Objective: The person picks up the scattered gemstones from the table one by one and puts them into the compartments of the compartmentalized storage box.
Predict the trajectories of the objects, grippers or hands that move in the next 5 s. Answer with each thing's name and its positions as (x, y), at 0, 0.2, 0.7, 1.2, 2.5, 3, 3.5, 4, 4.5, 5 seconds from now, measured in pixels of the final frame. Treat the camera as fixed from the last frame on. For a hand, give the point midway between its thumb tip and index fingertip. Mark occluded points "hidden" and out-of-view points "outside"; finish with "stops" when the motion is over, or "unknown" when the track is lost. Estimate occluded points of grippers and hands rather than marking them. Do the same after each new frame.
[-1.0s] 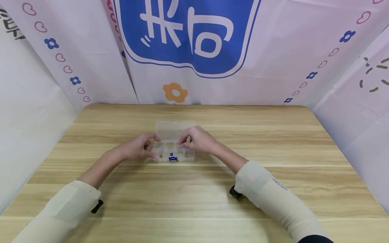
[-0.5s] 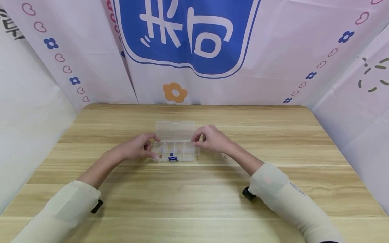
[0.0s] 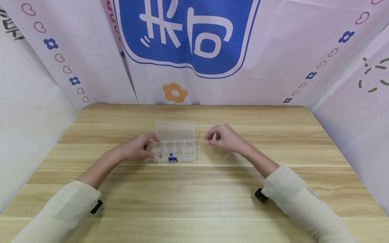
small pale gemstone: hidden hidden (244, 155) hidden (242, 152) (226, 144) (207, 145) (194, 143) (184, 146) (178, 150)
right hand: (202, 142) (206, 142) (218, 146) (230, 150) (236, 151) (220, 145) (201, 145) (189, 144) (179, 146) (173, 150)

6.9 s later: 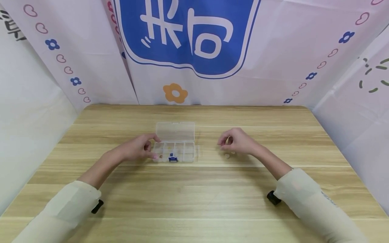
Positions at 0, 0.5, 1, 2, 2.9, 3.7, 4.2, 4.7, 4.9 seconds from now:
small pink gemstone: (233, 153) (233, 153) (233, 152) (231, 150) (224, 145) (214, 143) (208, 142) (200, 143) (197, 143)
right hand: (214, 147) (225, 150) (227, 152) (226, 151) (219, 145) (210, 143) (202, 142) (194, 143) (191, 144)

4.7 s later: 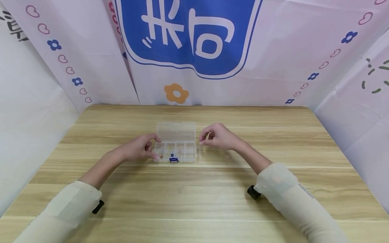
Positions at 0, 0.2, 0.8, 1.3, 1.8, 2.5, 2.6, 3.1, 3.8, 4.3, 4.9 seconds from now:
small pink gemstone: (201, 143) (198, 143) (190, 145) (189, 146) (191, 149) stops
right hand: (195, 143) (192, 144) (186, 146) (185, 146) (187, 145) (209, 148) (212, 149) (219, 154) (222, 158) (221, 158) (219, 154)

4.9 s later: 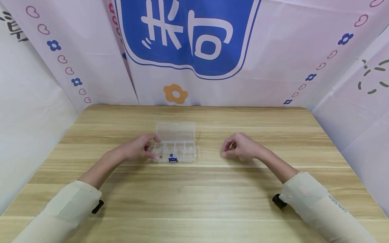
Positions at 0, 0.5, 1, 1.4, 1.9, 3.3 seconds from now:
small clear round gemstone: (223, 155) (218, 151) (213, 149) (206, 148) (199, 148) (188, 154)
right hand: (218, 154) (213, 152) (207, 150) (201, 148) (193, 148) (182, 154)

